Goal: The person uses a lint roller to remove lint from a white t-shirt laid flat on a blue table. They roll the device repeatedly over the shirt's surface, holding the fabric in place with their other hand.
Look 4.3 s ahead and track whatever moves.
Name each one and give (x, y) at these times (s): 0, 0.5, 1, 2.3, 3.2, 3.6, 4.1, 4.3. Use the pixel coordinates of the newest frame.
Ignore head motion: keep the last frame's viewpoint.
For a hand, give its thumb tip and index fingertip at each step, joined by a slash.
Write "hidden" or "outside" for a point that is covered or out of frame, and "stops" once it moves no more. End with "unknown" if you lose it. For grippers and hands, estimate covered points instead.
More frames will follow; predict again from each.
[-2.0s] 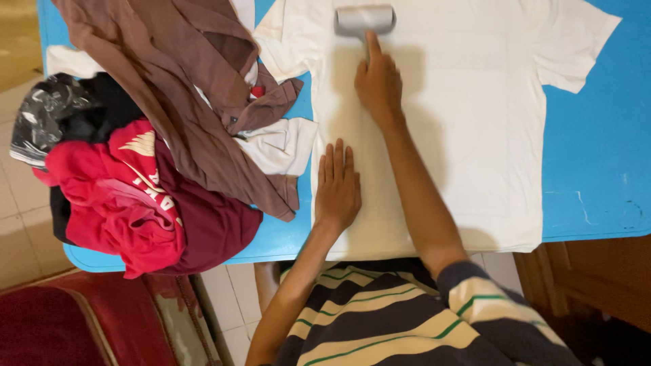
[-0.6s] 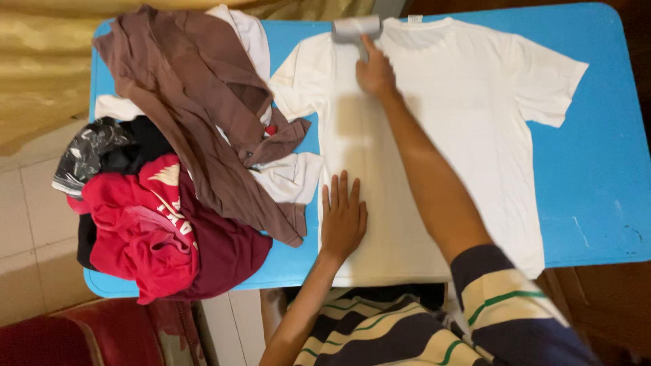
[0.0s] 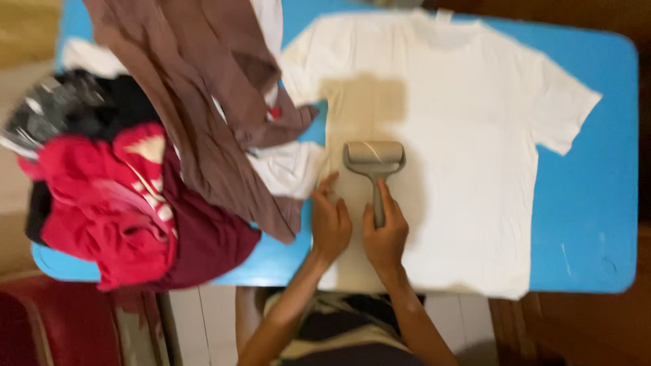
gray lint roller: (374, 163) (368, 103) (359, 183) (343, 146) (348, 211) (353, 208) (338, 268) (348, 228)
left hand: (340, 199)/(334, 174) (343, 212)/(345, 194) (326, 267)/(313, 245) (320, 284)/(315, 279) (322, 286)/(316, 279) (322, 286)/(315, 281) (307, 299)/(300, 293) (308, 300)/(301, 294)
right hand: (370, 200)/(382, 173) (367, 135)/(378, 107) (357, 220)/(369, 187) (336, 165)/(347, 138) (332, 243)/(348, 209) (339, 237)/(352, 207) (325, 307)/(337, 269) (328, 266)/(345, 230)

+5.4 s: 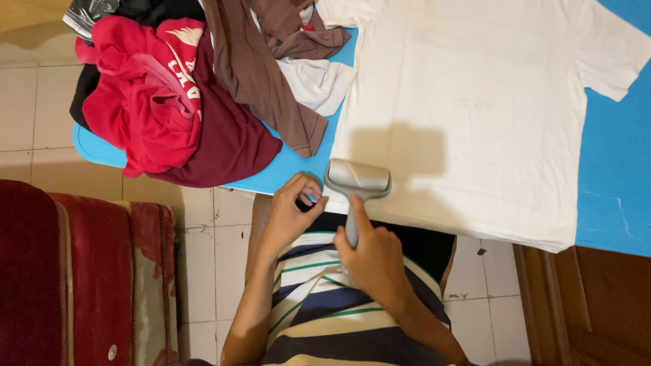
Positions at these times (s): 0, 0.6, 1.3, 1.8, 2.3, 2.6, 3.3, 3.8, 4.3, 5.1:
gray lint roller: (357, 184) (358, 183) (359, 194) (367, 201) (387, 178) (387, 168) (390, 160) (385, 172) (383, 168) (386, 163)
left hand: (326, 197)/(318, 192) (325, 198)/(316, 194) (324, 201)/(316, 196) (325, 202)/(326, 187) (356, 212)/(365, 167) (353, 208)/(349, 165) (356, 218)/(349, 165) (373, 351)/(436, 331) outside (447, 352)/(506, 337)
right hand: (339, 229)/(356, 191) (342, 235)/(356, 194) (347, 242)/(359, 201) (366, 254)/(371, 210) (373, 226)/(386, 189) (373, 215)/(385, 180) (377, 207)/(388, 171) (385, 223)/(390, 183) (375, 216)/(383, 178) (377, 206)/(385, 172)

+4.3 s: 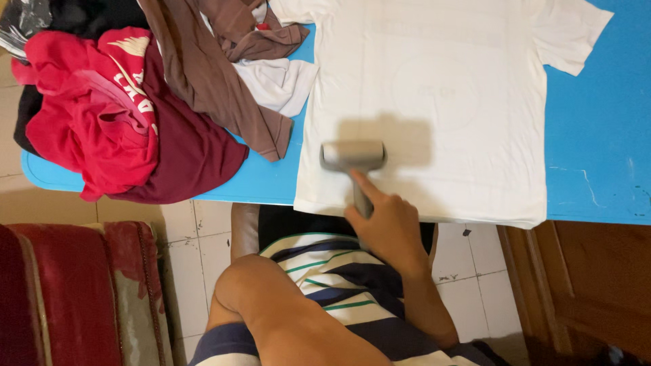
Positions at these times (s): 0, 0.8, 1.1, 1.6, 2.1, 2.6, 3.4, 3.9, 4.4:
gray lint roller: (353, 161) (356, 155) (354, 134) (353, 128) (378, 173) (390, 132) (391, 159) (387, 124) (386, 112)
left hand: outside (407, 350)/(459, 331) (399, 126)/(420, 92) (325, 68)/(331, 68) (346, 87)/(349, 84) (348, 94)/(352, 92) (347, 91)/(352, 90) (347, 90)/(352, 89) (346, 90)/(351, 83)
right hand: (349, 210)/(355, 171) (351, 200)/(356, 165) (346, 178)/(352, 144) (347, 174)/(350, 139) (383, 222)/(386, 185) (382, 178)/(394, 140) (389, 208)/(396, 170) (377, 171)/(390, 134) (373, 157)/(387, 122)

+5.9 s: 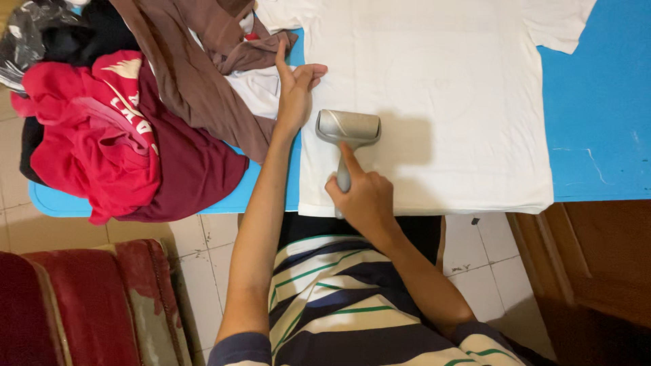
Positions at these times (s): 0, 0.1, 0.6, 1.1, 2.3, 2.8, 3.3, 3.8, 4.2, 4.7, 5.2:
gray lint roller: (348, 132) (344, 143) (334, 154) (328, 191) (337, 115) (335, 145) (336, 101) (333, 58) (328, 66) (333, 25) outside
left hand: (308, 68)/(283, 43) (303, 62)/(283, 42) (304, 61)/(290, 43) (307, 61)/(294, 42) (304, 187)/(300, 172) (303, 198)/(303, 177) (311, 195)/(311, 177) (346, 176)/(337, 143) (345, 138)/(343, 116) (345, 75)/(335, 57) (347, 70)/(334, 37)
right hand: (331, 176)/(342, 140) (326, 191)/(339, 155) (320, 203)/(329, 164) (317, 249)/(323, 204) (323, 162)/(336, 121) (325, 189)/(334, 152) (326, 138)/(337, 104) (327, 83)/(335, 55) (331, 76)/(334, 60) (331, 34)/(342, 18) outside

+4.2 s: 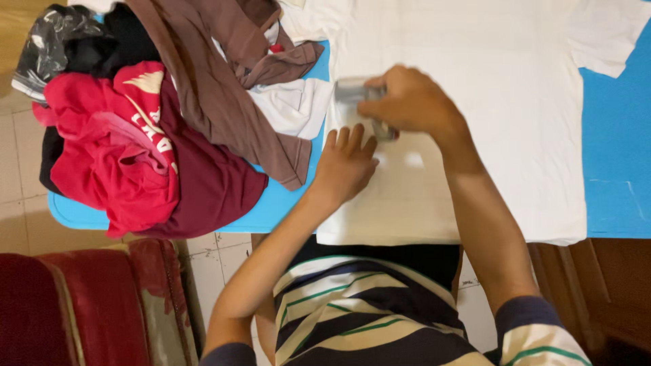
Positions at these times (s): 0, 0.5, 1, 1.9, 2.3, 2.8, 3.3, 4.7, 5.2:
gray lint roller: (361, 96) (367, 51) outside (386, 0) outside (407, 15) (398, 33) (398, 33) outside
left hand: (372, 165)/(371, 143) (373, 98)/(364, 79) (375, 93)/(364, 59) (379, 94)/(370, 60) (379, 92)/(369, 58) (378, 93)/(371, 62) (374, 94)/(371, 64) (374, 90)/(365, 58) (383, 102)/(368, 61)
right hand: (366, 109)/(368, 89) (366, 62)/(376, 43) (371, 6)/outside (380, 20)/(388, 1) outside (412, 51)/(420, 21) outside/(414, 9) outside (376, 28)/outside

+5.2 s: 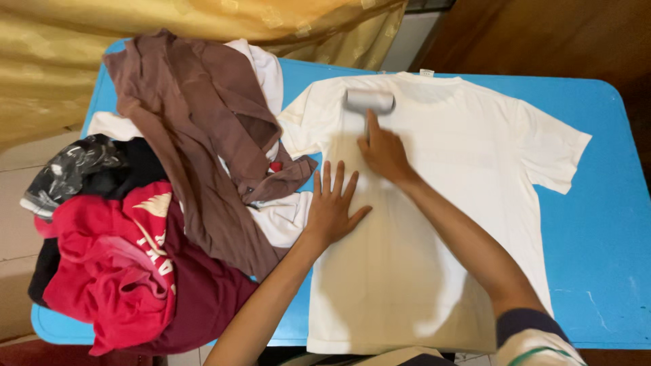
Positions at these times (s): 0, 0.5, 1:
gray lint roller: (368, 106) (399, 143) (400, 81)
right hand: (362, 139)/(371, 111) (397, 173)/(404, 144) (402, 111)/(406, 81)

